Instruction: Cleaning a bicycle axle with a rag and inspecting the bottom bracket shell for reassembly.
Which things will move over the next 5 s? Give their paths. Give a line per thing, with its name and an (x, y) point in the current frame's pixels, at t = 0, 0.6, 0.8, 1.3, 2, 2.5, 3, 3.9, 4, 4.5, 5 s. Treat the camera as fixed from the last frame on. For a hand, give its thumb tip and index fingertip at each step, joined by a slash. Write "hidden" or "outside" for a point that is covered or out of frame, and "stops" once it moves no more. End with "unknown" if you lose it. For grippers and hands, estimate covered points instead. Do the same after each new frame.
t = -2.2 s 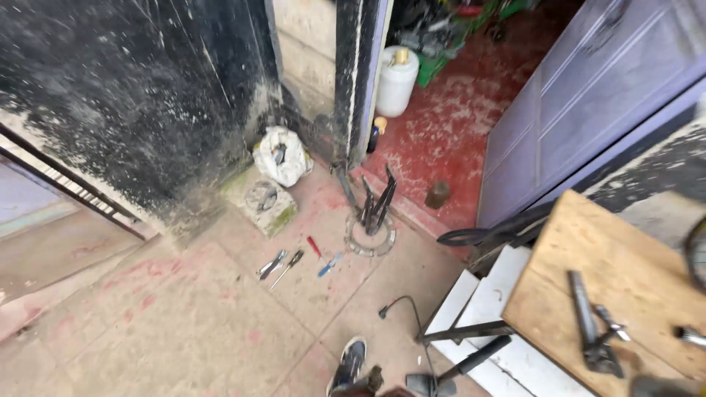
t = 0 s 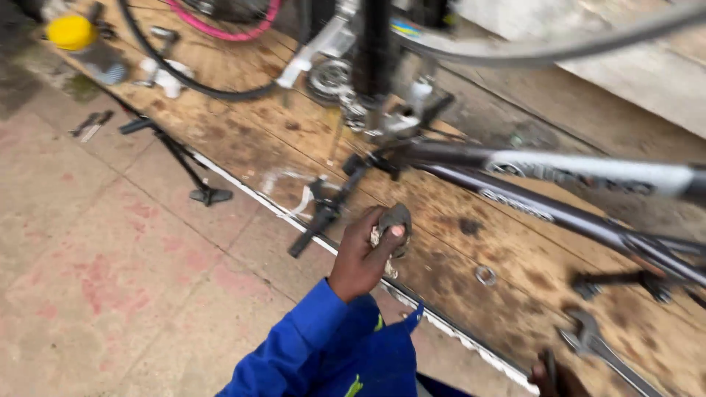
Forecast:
dark greasy rag: (397, 224) (513, 258) (526, 266) (527, 267) (527, 267) (533, 265) (612, 306) (634, 310) (652, 312) (652, 359) (701, 322)
crumpled off-white rag: (381, 245) (485, 269) (485, 257) (457, 242) (439, 244) stops
dark steel bicycle axle: (549, 369) (567, 360) (582, 341) (592, 347) (532, 313) (532, 291) (554, 292) (615, 300) (626, 300) (608, 314) (619, 303)
left hand: (399, 226)/(395, 236) (483, 253)/(478, 229) (486, 248)/(473, 241) (456, 230)/(443, 224) (519, 290)/(510, 307) (510, 273)/(495, 304) (568, 269)/(542, 291) (605, 289)/(581, 292) (610, 289)/(589, 291) (625, 327)/(592, 323) (610, 313)/(595, 300)
right hand: (540, 367)/(539, 360) (556, 366)/(562, 354) (576, 351)/(574, 326) (593, 359)/(592, 339) (530, 323)/(533, 283) (553, 271)/(558, 267) (608, 321)/(577, 284) (665, 306)/(656, 309) (658, 320)/(649, 305) (654, 337)/(647, 331) outside

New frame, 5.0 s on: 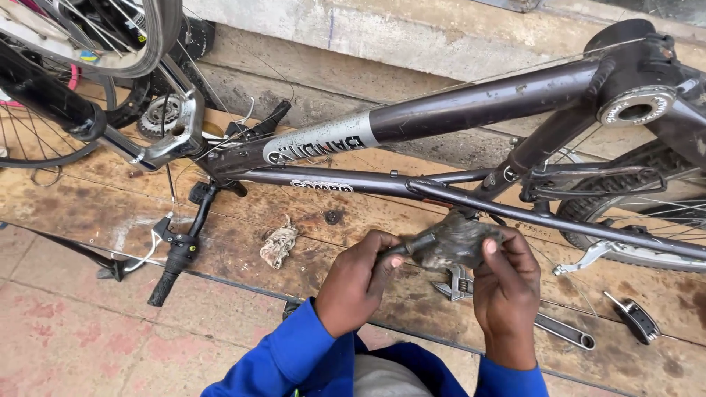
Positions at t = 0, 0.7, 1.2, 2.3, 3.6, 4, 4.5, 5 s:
dark greasy rag: (458, 240) (421, 298) (406, 267) (415, 270) (412, 312) (416, 312) (424, 287) (437, 290)
dark steel bicycle axle: (408, 246) (402, 261) (395, 262) (398, 263) (412, 286) (419, 288) (412, 264) (427, 263)
left hand: (397, 258)/(396, 250) (403, 273)/(387, 269) (390, 268)/(385, 271) (391, 271)/(395, 260) (460, 206)/(445, 164) (421, 246)/(427, 239) (406, 260)/(397, 268) (416, 265)/(417, 256)
right hand: (490, 243)/(486, 239) (415, 261)/(421, 273) (410, 262)/(413, 274) (416, 264)/(416, 267) (430, 278)/(432, 284) (431, 277)/(436, 293) (435, 272)/(429, 264) (451, 265)/(447, 270)

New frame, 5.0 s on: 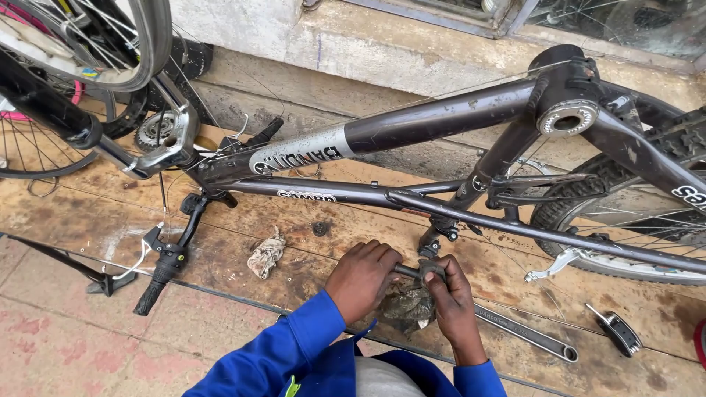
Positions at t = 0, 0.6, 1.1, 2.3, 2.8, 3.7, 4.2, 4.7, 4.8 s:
dark greasy rag: (414, 296) (402, 298) (400, 298) (403, 292) (404, 289) (409, 292) (405, 294) stops
dark steel bicycle axle: (406, 270) (390, 277) (389, 290) (393, 277) (392, 279) (397, 279) (392, 284) (389, 289) (387, 289)
left hand: (395, 272)/(397, 263) (377, 283)/(385, 270) (389, 300)/(378, 291) (387, 282)/(394, 272) (392, 284)/(387, 282) (394, 287)/(398, 275) (388, 291)/(384, 292) (383, 296)/(379, 295) (374, 295)/(382, 288)
right hand: (429, 272)/(426, 277) (415, 299)/(403, 289) (408, 292)/(413, 293) (408, 291)/(414, 290) (408, 292)/(416, 290) (406, 294)/(417, 294) (405, 298)/(414, 295) (404, 304)/(413, 298) (403, 304)/(410, 296)

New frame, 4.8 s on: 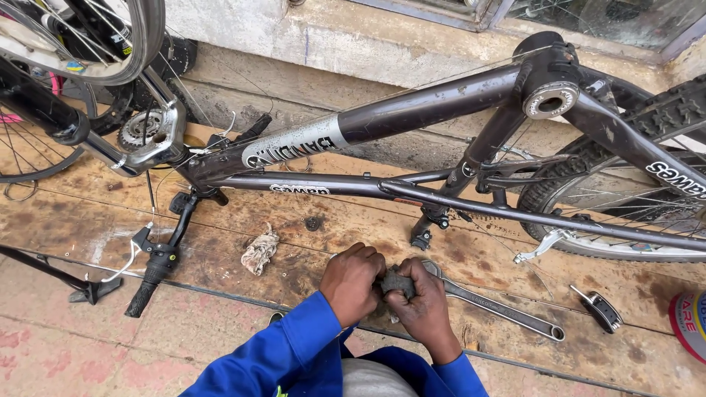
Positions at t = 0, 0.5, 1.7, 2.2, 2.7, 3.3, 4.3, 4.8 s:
dark greasy rag: (395, 288) (398, 289) (399, 288) (442, 283) (446, 275) (432, 264) (420, 310) (430, 264)
dark steel bicycle axle: (379, 280) (382, 283) (388, 279) (399, 269) (407, 254) (408, 247) (406, 252) (406, 254)
left hand: (368, 287)/(374, 280) (372, 290)/(377, 279) (375, 296)/(380, 281) (397, 279)/(391, 264) (398, 271)/(402, 266) (392, 251)/(404, 274) (392, 291)/(399, 275) (401, 266)/(393, 257)
right hand: (396, 294)/(402, 285) (397, 296)/(405, 290) (400, 279)/(409, 282) (473, 269)/(474, 263) (486, 277)/(474, 256) (422, 269)/(430, 263) (405, 252)/(414, 266) (433, 248)/(427, 241)

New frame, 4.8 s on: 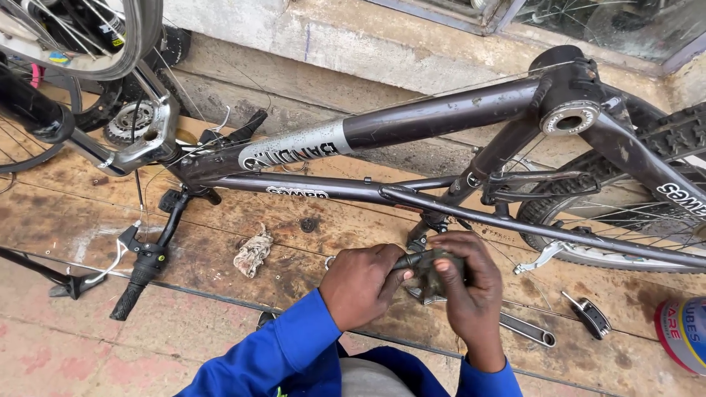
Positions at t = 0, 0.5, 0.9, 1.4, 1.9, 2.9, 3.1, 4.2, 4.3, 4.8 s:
dark greasy rag: (436, 273) (430, 275) (444, 262) (435, 259) (399, 260) (416, 260) (434, 258) (398, 271) (400, 272) (420, 276)
dark steel bicycle axle: (408, 260) (405, 266) (415, 250) (394, 261) (359, 243) (367, 256) (364, 249) (386, 264) (388, 264) (397, 265)
left hand: (403, 272)/(395, 263) (397, 270)/(394, 269) (401, 282)/(421, 270) (397, 272)/(387, 263) (391, 251)/(395, 247) (387, 275)/(392, 256) (365, 265)/(360, 269) (387, 269)/(382, 271) (393, 269)/(384, 270) (390, 261)/(387, 275)
right hand: (440, 258)/(433, 249) (419, 260)/(414, 262) (432, 240)/(427, 237) (435, 276)/(435, 228) (393, 285)/(400, 264) (430, 259)/(420, 260) (458, 262)/(463, 251) (394, 258)/(401, 266) (399, 254)/(399, 258) (416, 266)/(422, 260)

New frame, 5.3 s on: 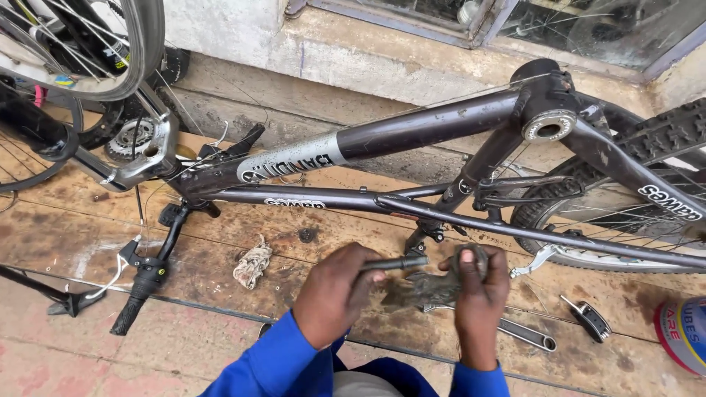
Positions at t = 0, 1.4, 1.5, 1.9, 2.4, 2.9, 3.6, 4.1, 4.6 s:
dark greasy rag: (441, 282) (451, 294) (452, 288) (421, 289) (409, 272) (470, 266) (432, 285) (421, 290) (443, 281)
dark steel bicycle axle: (395, 262) (386, 244) (402, 259) (398, 271) (402, 267) (407, 265) (403, 280) (411, 278) (402, 264)
left hand: (371, 271)/(376, 268) (379, 264)/(401, 271) (393, 278)/(411, 285) (402, 284)/(380, 288) (388, 294)/(392, 280) (400, 276)/(388, 273) (395, 285)/(397, 307) (383, 288)/(392, 284) (391, 273)/(386, 268)
right hand: (465, 253)/(466, 256) (454, 293)/(464, 277) (440, 287)/(452, 275) (435, 288)/(418, 280) (413, 268)/(409, 266) (476, 257)/(475, 250) (427, 287)/(421, 269) (419, 267)/(415, 269) (458, 262)/(452, 263)

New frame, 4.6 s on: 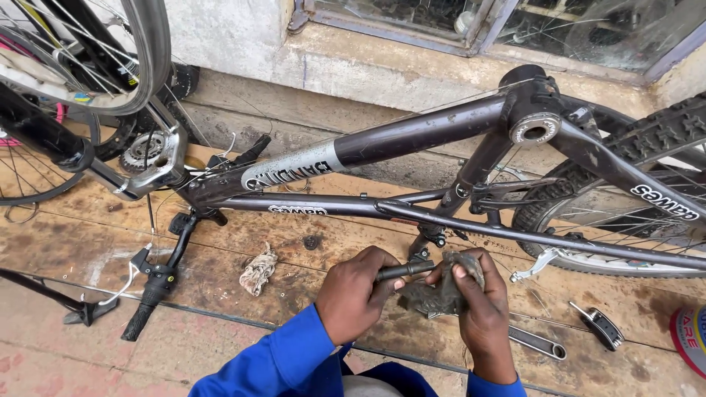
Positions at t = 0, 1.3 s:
dark greasy rag: (443, 287) (418, 298)
left hand: (392, 280)/(387, 274) (399, 298)/(407, 281)
right hand: (458, 268)/(452, 269) (410, 274)/(408, 272)

